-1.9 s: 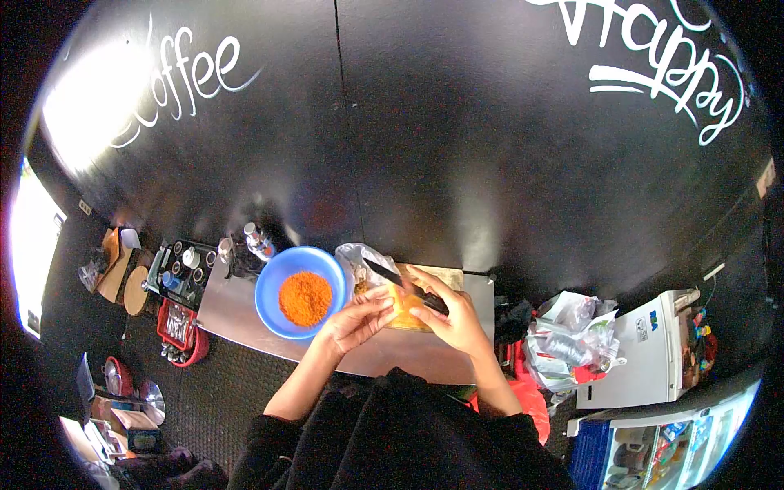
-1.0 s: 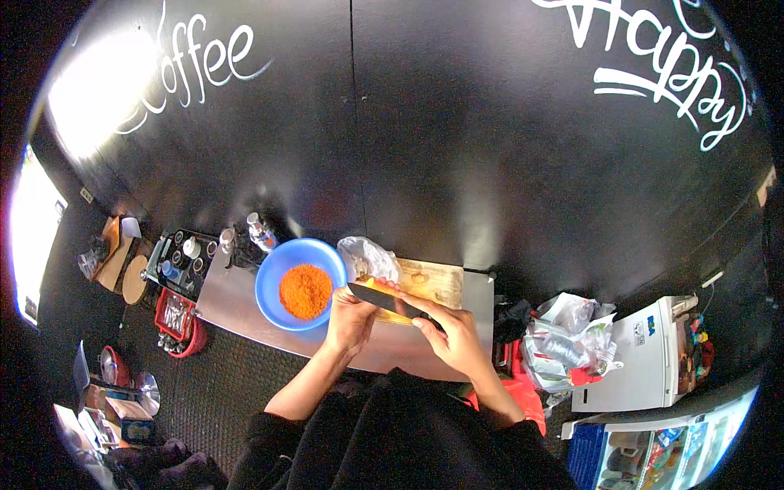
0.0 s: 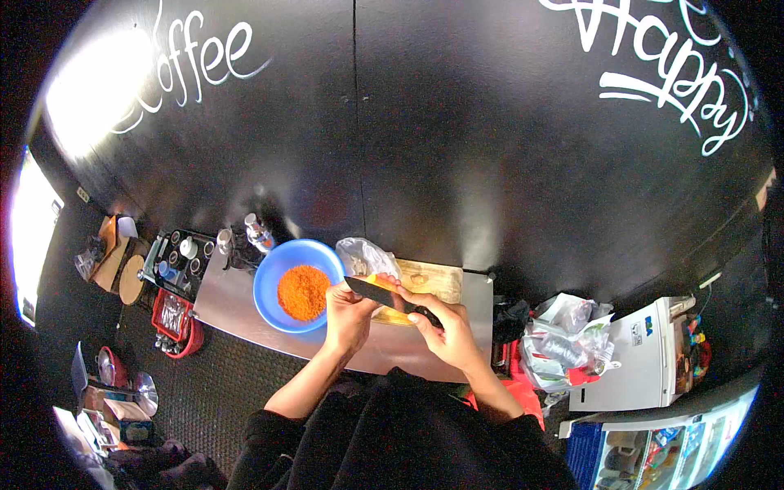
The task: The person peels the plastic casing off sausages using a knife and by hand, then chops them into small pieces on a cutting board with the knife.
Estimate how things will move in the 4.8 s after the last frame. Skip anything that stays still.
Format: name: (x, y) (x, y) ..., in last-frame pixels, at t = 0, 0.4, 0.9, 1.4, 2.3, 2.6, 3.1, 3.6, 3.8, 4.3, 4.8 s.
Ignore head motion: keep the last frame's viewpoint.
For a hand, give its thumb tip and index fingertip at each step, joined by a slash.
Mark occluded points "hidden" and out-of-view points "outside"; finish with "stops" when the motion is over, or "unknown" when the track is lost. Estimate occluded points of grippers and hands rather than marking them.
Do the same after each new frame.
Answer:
black-handled kitchen knife: (390, 299) (403, 285) (393, 291) (393, 284) (380, 270) (367, 261) (372, 252) (374, 303) (381, 305) (387, 311) (387, 304)
yellow-orange sausage: (383, 285) (384, 279) (383, 274) (386, 273) (352, 269) (344, 274) (349, 278) (376, 287) (382, 288) (388, 291) (393, 289)
left hand: (387, 294)/(385, 282) (386, 288)/(385, 274) (385, 284)/(383, 267) (388, 287)/(384, 270) (350, 275)/(353, 262) (338, 279)/(345, 266) (345, 284)/(350, 273) (373, 295)/(376, 277) (380, 297)/(384, 279) (387, 294)/(392, 283) (387, 303)/(391, 282)
right hand: (410, 320)/(407, 295) (415, 302)/(406, 291) (415, 308)/(409, 277) (413, 304)/(410, 282) (389, 273)/(381, 274) (365, 270)/(372, 270) (376, 266)/(381, 251) (392, 316)/(392, 285) (402, 317)/(400, 287) (406, 328)/(405, 298) (404, 323)/(408, 298)

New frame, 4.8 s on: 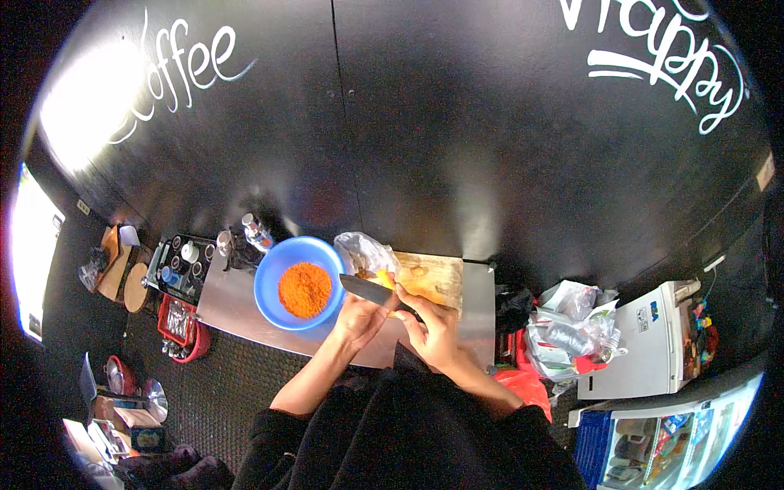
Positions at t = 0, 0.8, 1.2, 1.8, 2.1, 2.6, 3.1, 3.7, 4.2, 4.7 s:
black-handled kitchen knife: (381, 295) (385, 283) (387, 275) (399, 250) (387, 271) (381, 267) (379, 274) (379, 267) (378, 255) (384, 264)
yellow-orange sausage: (387, 281) (389, 267) (392, 262) (397, 263) (396, 258) (396, 267) (393, 264) (392, 258) (390, 263) (390, 249)
left hand: (381, 294)/(385, 274) (388, 283)/(390, 262) (392, 279)/(395, 263) (395, 271)/(398, 258) (389, 280)/(390, 257) (385, 286)/(388, 267) (379, 275)/(389, 263) (381, 275)/(386, 258) (379, 275)/(385, 263) (382, 266)/(386, 245)
right hand: (398, 314)/(401, 289) (404, 297)/(403, 271) (402, 293)/(402, 270) (418, 271)/(410, 270) (403, 286)/(408, 252) (399, 287)/(403, 261) (399, 288)/(400, 261) (398, 280)/(399, 254) (395, 272)/(397, 255) (400, 277)/(404, 245)

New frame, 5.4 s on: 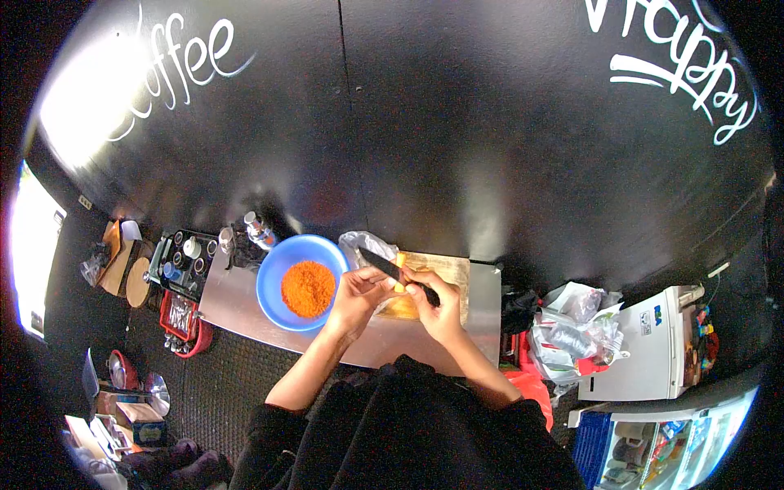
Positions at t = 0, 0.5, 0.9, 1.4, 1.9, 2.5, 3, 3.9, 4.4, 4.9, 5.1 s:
black-handled kitchen knife: (394, 272) (386, 295) (388, 296) (391, 281) (385, 283) (396, 259) (377, 257) (367, 253) stops
yellow-orange sausage: (399, 272) (394, 269) (394, 271) (398, 263) (396, 259) (397, 260) (352, 252) (344, 259) (354, 270) stops
left hand: (392, 285)/(398, 275) (385, 275)/(395, 259) (384, 276)/(392, 258) (393, 282)/(394, 258) (387, 268)/(395, 256) (390, 278)/(392, 257) (338, 254)/(351, 246) (336, 266)/(344, 251) (347, 280)/(351, 259) stops
right hand: (408, 286)/(409, 273) (406, 307)/(406, 279) (408, 308)/(406, 281) (408, 297)/(409, 276) (406, 296)/(407, 275) (407, 275)/(410, 261) (385, 267)/(386, 255) (375, 266)/(382, 265) (373, 270)/(372, 248) (374, 275)/(376, 262) (376, 269)/(379, 254)

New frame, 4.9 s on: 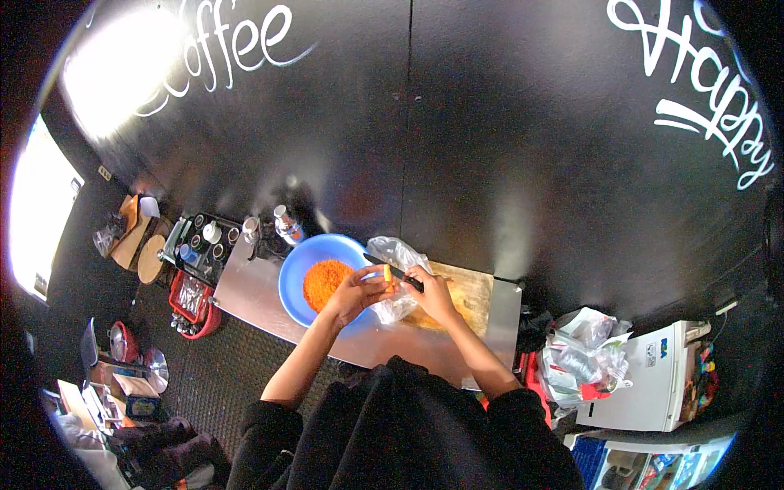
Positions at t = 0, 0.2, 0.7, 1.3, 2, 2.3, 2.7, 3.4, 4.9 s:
black-handled kitchen knife: (394, 271) (400, 267) (396, 291) (396, 289) (395, 292) (397, 290) (418, 286) (393, 289) (399, 245)
yellow-orange sausage: (387, 276) (390, 275) (401, 276) (406, 276) (402, 279) (406, 278) (406, 281) (400, 277) (397, 263)
left hand: (381, 286)/(384, 267) (384, 288)/(387, 264) (398, 300)/(400, 265) (404, 304)/(402, 270) (398, 303)/(399, 270) (404, 306)/(405, 275) (403, 300)/(405, 269) (399, 304)/(397, 272) (395, 277)/(397, 257)
right hand: (404, 283)/(408, 271) (409, 279)/(413, 264) (414, 303)/(412, 270) (414, 303)/(410, 280) (414, 306)/(411, 277) (416, 305)/(412, 281) (423, 287)/(418, 269) (413, 304)/(409, 267) (413, 261)/(404, 251)

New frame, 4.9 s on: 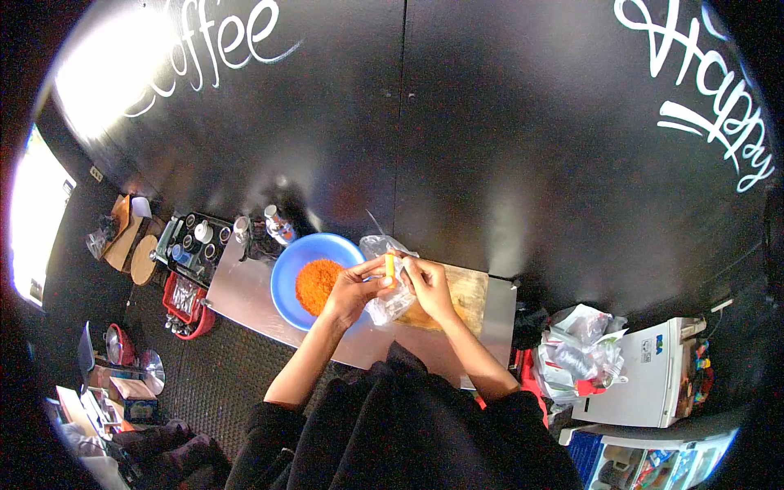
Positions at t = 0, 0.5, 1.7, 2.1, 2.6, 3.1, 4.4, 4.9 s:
black-handled kitchen knife: (392, 247) (399, 270) (377, 271) (389, 278) (426, 269) (433, 266) (441, 334) (428, 342)
yellow-orange sausage: (390, 266) (377, 268) (367, 290) (374, 289) (381, 276) (388, 293) (426, 307) (418, 311)
left hand: (388, 280)/(389, 259) (371, 276)/(376, 265) (365, 294)/(368, 285) (371, 294)/(374, 285) (376, 281)/(379, 276) (380, 293)/(384, 291) (415, 310)/(418, 302) (403, 321)/(405, 319)
right hand: (406, 264)/(397, 253) (397, 273)/(391, 260) (381, 280)/(392, 279) (392, 284)/(402, 280) (433, 286)/(439, 282) (439, 278)/(441, 267) (442, 346)/(444, 346) (433, 355)/(434, 356)

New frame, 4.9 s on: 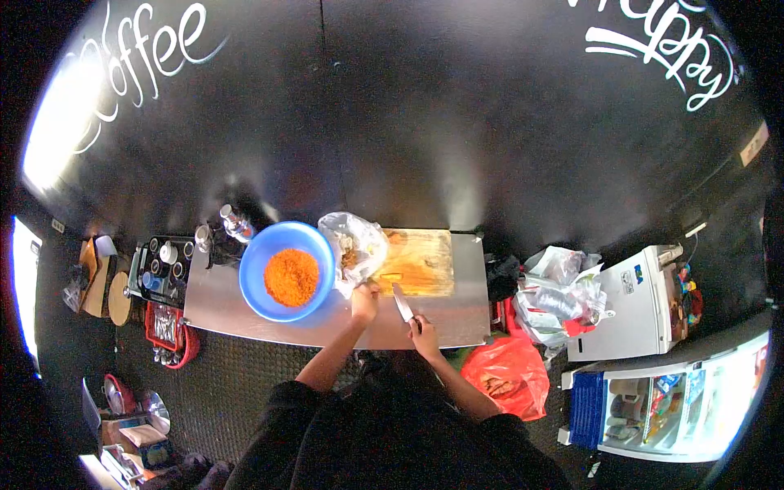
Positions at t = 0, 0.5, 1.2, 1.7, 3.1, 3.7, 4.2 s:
black-handled kitchen knife: (404, 307) (397, 309) (371, 270) (383, 275) (425, 282) stops
yellow-orange sausage: (387, 278) (392, 277) (392, 277) (392, 277) (414, 283) stops
left hand: (375, 292)/(377, 290) (379, 288)/(381, 285) (354, 254)/(354, 247) (358, 248)/(354, 249) (410, 288)/(409, 284) stops
right hand: (412, 320)/(414, 321) (405, 318)/(406, 322) (379, 286)/(380, 288) (394, 289)/(392, 290) (430, 299)/(435, 293) (425, 296)/(432, 294) (422, 300)/(431, 299)

